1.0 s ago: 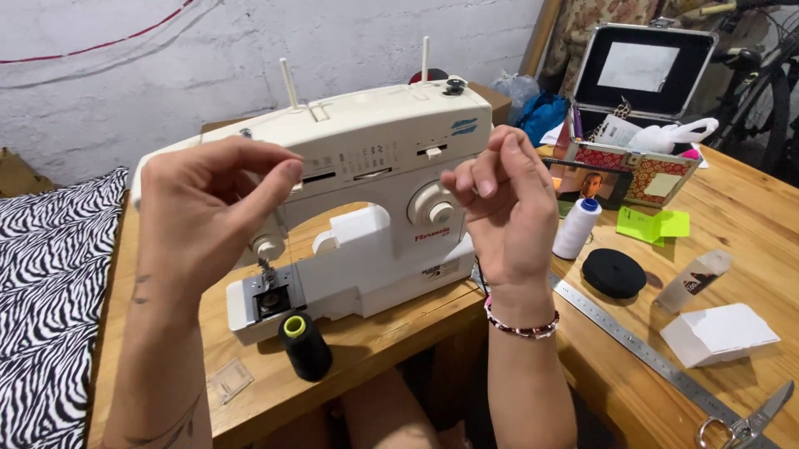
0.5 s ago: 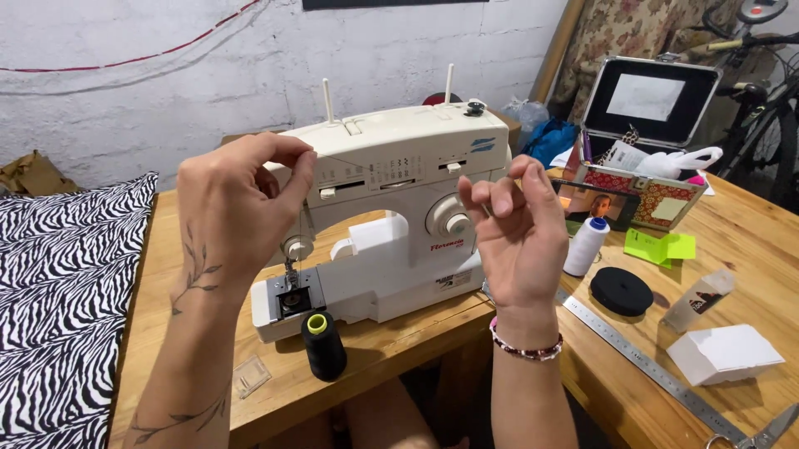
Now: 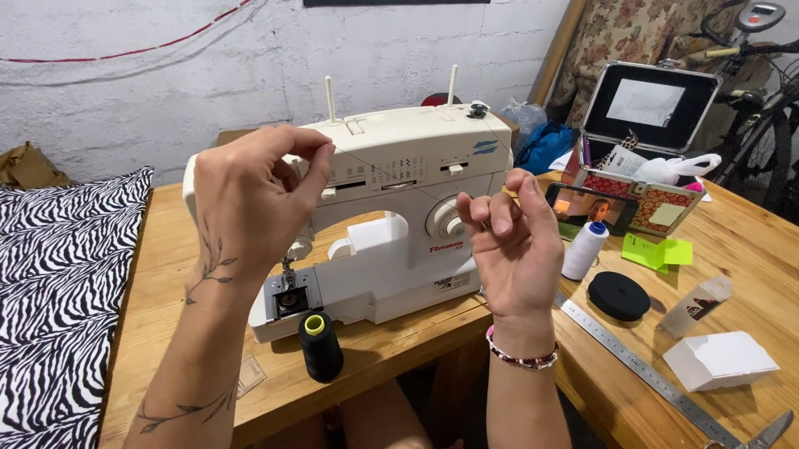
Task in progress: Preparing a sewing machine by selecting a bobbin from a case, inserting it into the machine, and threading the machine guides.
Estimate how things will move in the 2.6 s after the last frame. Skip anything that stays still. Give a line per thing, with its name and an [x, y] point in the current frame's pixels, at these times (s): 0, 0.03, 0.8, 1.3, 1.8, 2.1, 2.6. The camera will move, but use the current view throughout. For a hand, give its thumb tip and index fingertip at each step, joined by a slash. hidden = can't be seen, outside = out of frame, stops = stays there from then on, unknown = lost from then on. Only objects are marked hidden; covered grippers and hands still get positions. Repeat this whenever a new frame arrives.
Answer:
black thread cone: [321, 348] [321, 348] [321, 348] [363, 340] hidden hidden hidden
thin black thread strand: [424, 162] [424, 162] [423, 157] [453, 173] hidden hidden hidden
left hand: [325, 145]/[327, 153] [326, 145]/[329, 153] [341, 153]/[342, 161] [438, 259]/[421, 227] [433, 383]/[455, 349] [454, 394]/[452, 347] [456, 396]/[452, 351]
right hand: [527, 182]/[514, 190] [525, 181]/[513, 190] [507, 175]/[492, 179] [476, 172]/[463, 173] [504, 299]/[497, 286] outside/[551, 446] outside

